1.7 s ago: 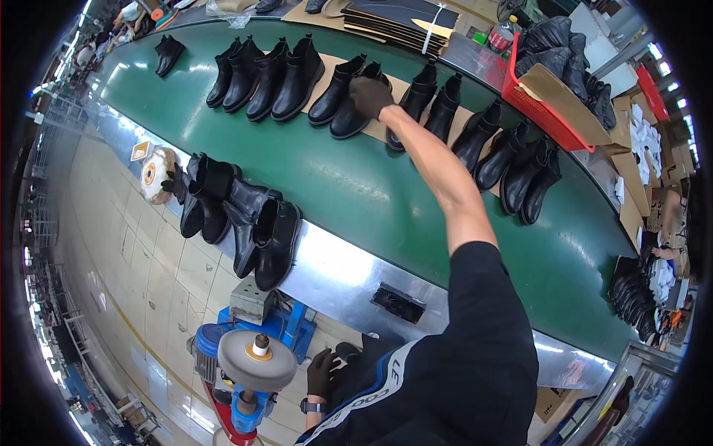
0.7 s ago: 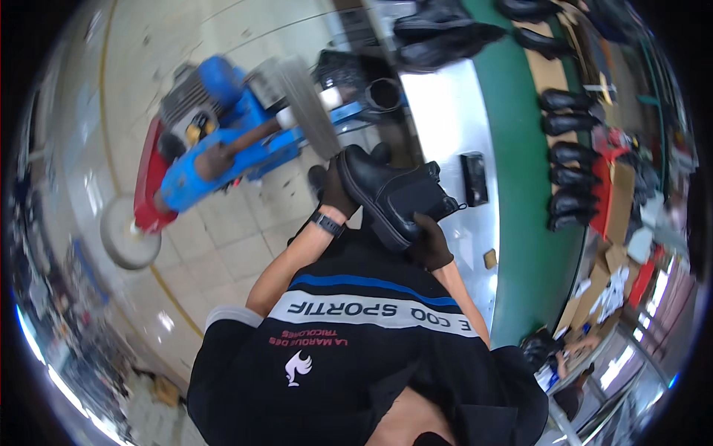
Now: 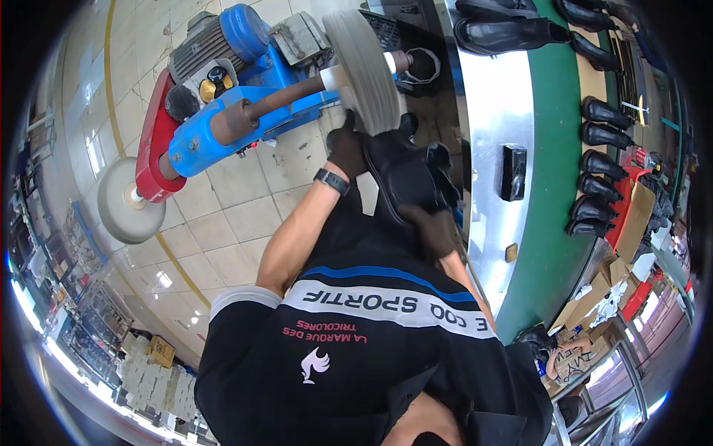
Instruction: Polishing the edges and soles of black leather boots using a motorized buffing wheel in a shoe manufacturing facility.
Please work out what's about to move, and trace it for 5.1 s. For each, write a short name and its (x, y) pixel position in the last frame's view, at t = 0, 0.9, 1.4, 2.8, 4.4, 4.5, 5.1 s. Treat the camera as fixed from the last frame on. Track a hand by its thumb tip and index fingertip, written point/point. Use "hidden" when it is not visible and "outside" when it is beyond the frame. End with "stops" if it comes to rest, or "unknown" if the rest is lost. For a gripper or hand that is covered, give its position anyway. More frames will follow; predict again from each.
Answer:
black leather ankle boot: (408, 173) (403, 156) (382, 148) (380, 177) (365, 140) (380, 144) (590, 188)
left hand: (344, 106)/(388, 111) (337, 122)/(357, 118) (336, 102)/(342, 106) (329, 143)/(346, 135) (335, 144)/(339, 137) (347, 148)/(352, 140) (517, 202)/(529, 186)
right hand: (403, 218)/(409, 187) (401, 188)/(402, 167) (392, 184)/(389, 166) (388, 222)/(405, 162) (397, 126)/(386, 125) (404, 140)/(399, 128) (534, 241)/(566, 215)

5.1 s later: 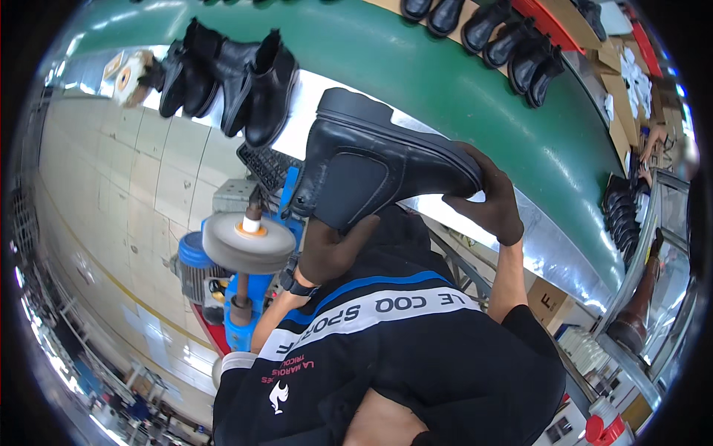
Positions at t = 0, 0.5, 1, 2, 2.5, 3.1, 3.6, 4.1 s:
black leather ankle boot: (379, 162) (399, 37) outside stops
black leather ankle boot: outside outside outside (315, 93) (397, 192) (347, 207) (340, 253) (355, 210)
left hand: (373, 225)/(372, 199) (346, 116)/(345, 82) (274, 201)/(271, 191) (269, 186)/(204, 175) (306, 225)/(320, 204) (276, 222)/(290, 195) (299, 242)/(314, 222) (293, 235)/(303, 214)
right hand: (449, 206)/(454, 146) (407, 91)/(407, 79) outside (355, 91)/(367, 61) (392, 240)/(381, 237) (328, 243)/(322, 237) (341, 289)/(303, 264) (344, 262)/(329, 242)

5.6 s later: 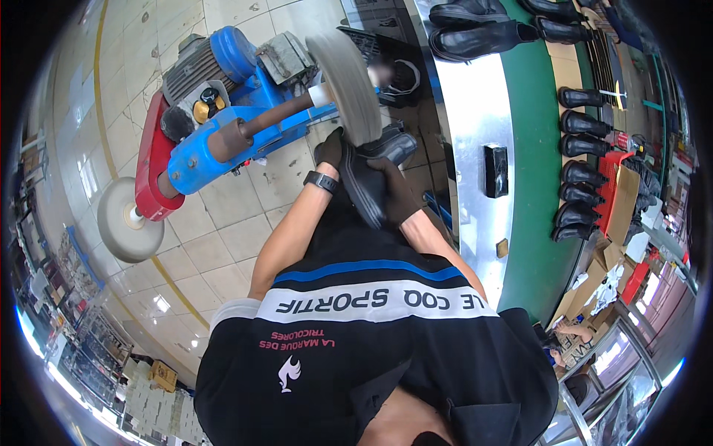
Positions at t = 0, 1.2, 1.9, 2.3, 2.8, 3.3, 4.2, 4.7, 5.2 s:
black leather ankle boot: (373, 173) (410, 178) (387, 169) (367, 145) (479, 193) (591, 180) (598, 119) (590, 116) (590, 116)
black leather ankle boot: (560, 30) (560, 30) (560, 30) (560, 30) (560, 30) (560, 30) (560, 30) (590, 67) hidden
left hand: (350, 132)/(362, 138) (378, 147)/(393, 145) (366, 147)/(372, 142) (338, 130)/(344, 124) (407, 189)/(413, 168) (535, 156)/(539, 147) (463, 95)/(462, 91) (449, 120)/(446, 115) (535, 117)/(530, 62)
right hand: (388, 164)/(373, 164) (434, 197)/(418, 183) (409, 157)/(402, 151) (391, 124)/(375, 133) (474, 243)/(501, 199) (511, 227)/(543, 231) (571, 107)/(571, 109) (573, 60)/(581, 61) (633, 123)/(630, 123)

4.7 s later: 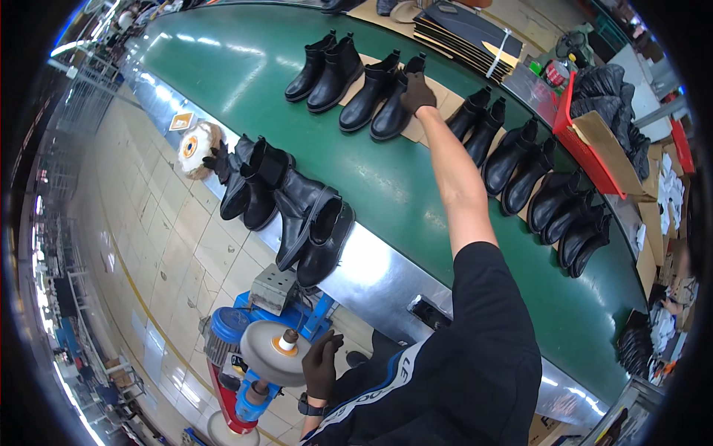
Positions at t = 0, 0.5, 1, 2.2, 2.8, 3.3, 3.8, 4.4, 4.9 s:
black leather ankle boot: (397, 106) outside (335, 409) (352, 381) (328, 391) (339, 377) (312, 390) (346, 401) (335, 398)
left hand: (331, 344)/(333, 333) (356, 312)/(312, 274) (301, 352)/(318, 335) (318, 359)/(328, 346) (328, 358)/(340, 349) (313, 363)/(323, 355) (287, 372)/(285, 365) (327, 398)/(322, 385) (316, 374)/(321, 368)
right hand: (405, 90)/(411, 75) (429, 188)/(438, 178) (427, 395)/(433, 350) (375, 397)/(377, 375) (353, 394)/(328, 375) (379, 386)/(370, 370) (371, 396)/(365, 362) (360, 386)/(353, 383) (339, 381)/(334, 388)

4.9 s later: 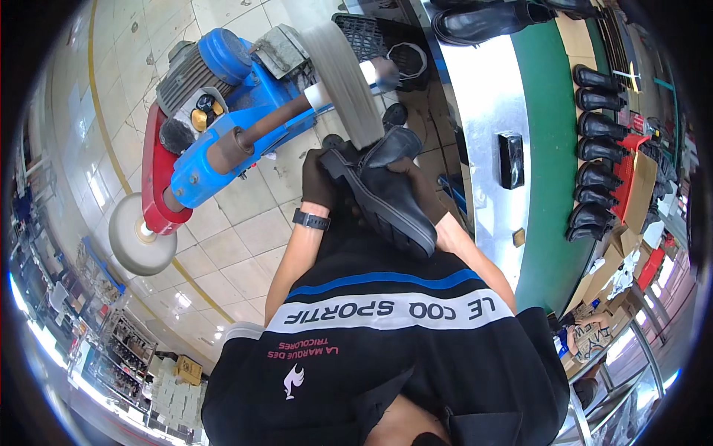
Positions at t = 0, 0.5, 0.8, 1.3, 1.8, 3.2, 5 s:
black leather ankle boot: (381, 192) (391, 205) (403, 196) (410, 194) (399, 164) (372, 154) (570, 136)
left hand: (328, 155)/(336, 151) (377, 166)/(383, 158) (363, 154)/(376, 155) (357, 164)/(358, 172) (336, 125)/(362, 114) (342, 154)/(352, 143) (537, 196)/(543, 172)
right hand: (396, 168)/(367, 179) (420, 196)/(413, 187) (407, 225)/(415, 182) (421, 237)/(432, 187) (415, 209)/(437, 161) (396, 135)/(380, 136) (593, 170)/(586, 141)

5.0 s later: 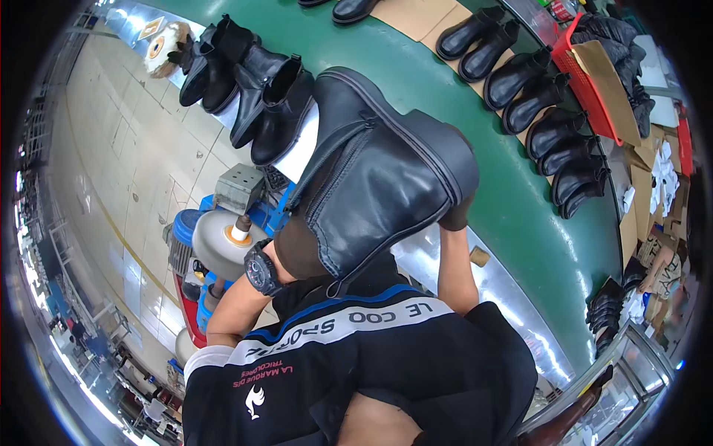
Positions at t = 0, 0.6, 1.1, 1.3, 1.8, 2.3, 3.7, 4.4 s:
black leather ankle boot: (379, 173) (432, 46) (444, 8) stops
black leather ankle boot: (354, 9) (354, 9) (354, 9) (371, 4) (337, 105) (213, 236) (215, 311) (233, 269)
black polishing wax block: (397, 205) (397, 205) (397, 205) (397, 205) (397, 205) (406, 180) (296, 249) (397, 224)
left hand: (373, 261)/(377, 230) (459, 217)/(463, 147) (342, 210)/(319, 172) (342, 206)/(319, 170) (331, 157)/(235, 123) (160, 294)/(143, 296) (191, 315)/(184, 308) (219, 260)/(217, 255)
right hand: (463, 167)/(446, 133) (395, 47)/(405, 41) outside outside (408, 49)/(410, 43) (409, 197)/(435, 167) (303, 270)/(313, 239) (359, 244)/(368, 208)

